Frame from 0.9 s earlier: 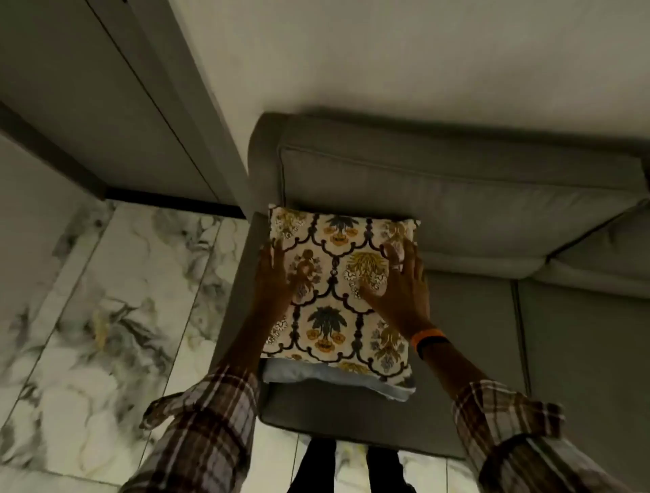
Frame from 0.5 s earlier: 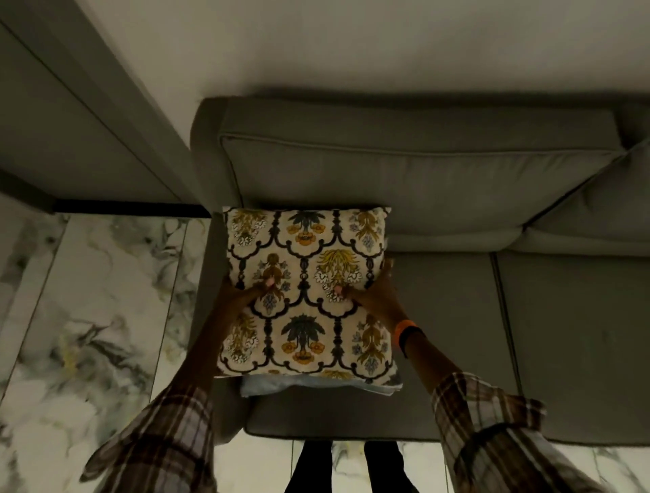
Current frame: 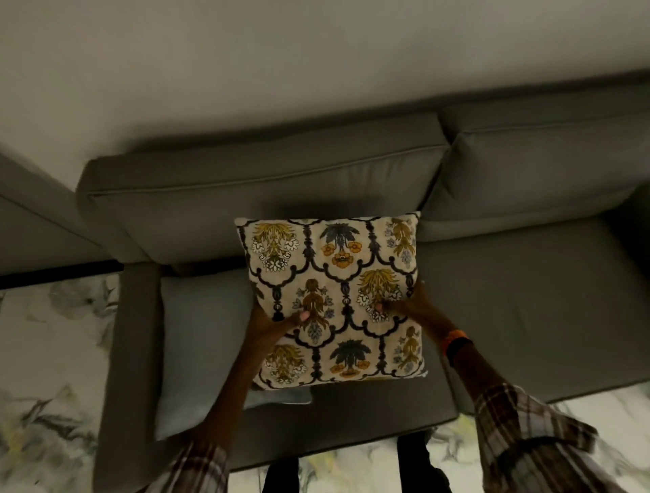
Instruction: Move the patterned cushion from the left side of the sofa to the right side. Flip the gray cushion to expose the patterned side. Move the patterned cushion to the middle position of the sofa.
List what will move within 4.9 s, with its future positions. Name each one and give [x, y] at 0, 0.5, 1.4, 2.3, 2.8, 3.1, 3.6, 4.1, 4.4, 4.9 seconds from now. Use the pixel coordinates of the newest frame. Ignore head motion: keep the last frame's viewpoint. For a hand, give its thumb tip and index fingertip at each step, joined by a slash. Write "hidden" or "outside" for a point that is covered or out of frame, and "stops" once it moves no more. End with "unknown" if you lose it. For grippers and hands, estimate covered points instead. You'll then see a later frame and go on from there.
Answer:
floral patterned cushion with gray back: [336, 300] [488, 273] [582, 221] [567, 243] stops
floral patterned cushion with gray back: [205, 346] [205, 346] [205, 346] [205, 346] [205, 346] [239, 336] [271, 318] [352, 319] [359, 322] [431, 238]
left hand: [307, 322]/[284, 288] [498, 298]/[449, 265] [584, 251]/[587, 226] [433, 295]/[406, 269] [223, 322]/[189, 308] [202, 324]/[170, 320] [250, 321]/[246, 298] [334, 328]/[304, 316] [350, 324]/[315, 314] [413, 291]/[393, 262]
right hand: [375, 311]/[393, 270] [541, 294]/[558, 259] [637, 240]/outside [446, 283]/[459, 258] [250, 319]/[278, 290] [247, 312]/[281, 299] [235, 313]/[260, 281] [351, 308]/[353, 305] [387, 309]/[391, 312] [467, 274]/[473, 244]

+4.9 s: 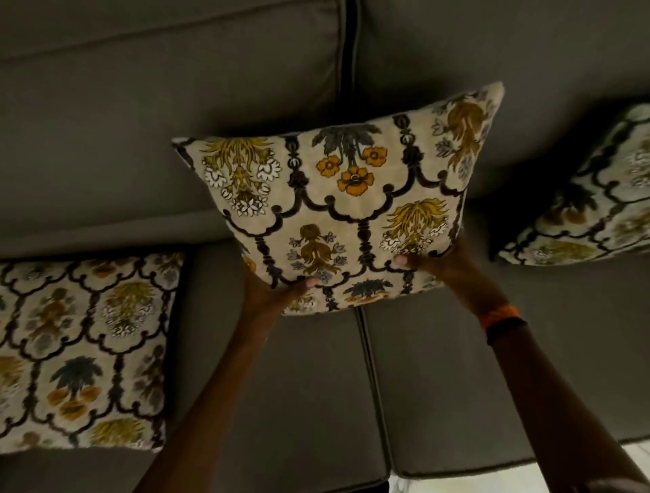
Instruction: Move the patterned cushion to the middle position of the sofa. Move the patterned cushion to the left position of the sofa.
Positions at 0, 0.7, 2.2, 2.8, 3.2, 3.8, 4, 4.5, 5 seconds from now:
floral patterned cushion with gray back: [343, 203] [356, 208] [204, 276] [204, 276] [204, 276] [204, 276] [204, 276] [204, 276] [340, 214]
floral patterned cushion with gray back: [76, 351] [76, 351] [58, 249] [62, 262] [16, 271] [49, 267] stops
left hand: [311, 292]/[281, 242] [327, 273]/[280, 235] outside outside outside [62, 342]/[35, 311] [117, 376]/[107, 340] [318, 252]/[263, 196] [312, 257]/[255, 222]
right hand: [399, 266]/[417, 215] [401, 266]/[428, 218] [33, 317]/[97, 249] [40, 310]/[117, 256] [30, 304]/[93, 256] [71, 339]/[58, 310] [134, 372]/[126, 340] [374, 234]/[425, 202] [369, 246]/[420, 204]

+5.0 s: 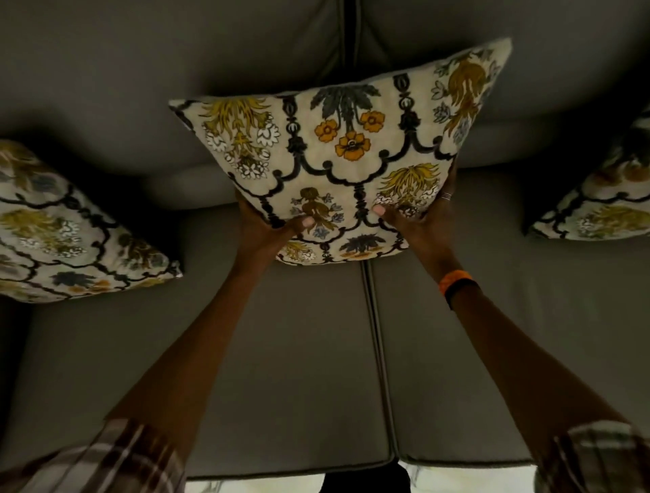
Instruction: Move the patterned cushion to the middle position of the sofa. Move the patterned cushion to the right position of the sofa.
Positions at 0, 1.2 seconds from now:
floral patterned cushion with gray back: [609, 193] outside
floral patterned cushion with gray back: [343, 168] [507, 171]
left hand: [311, 216]/[253, 180] outside
right hand: [374, 203]/[438, 159] outside

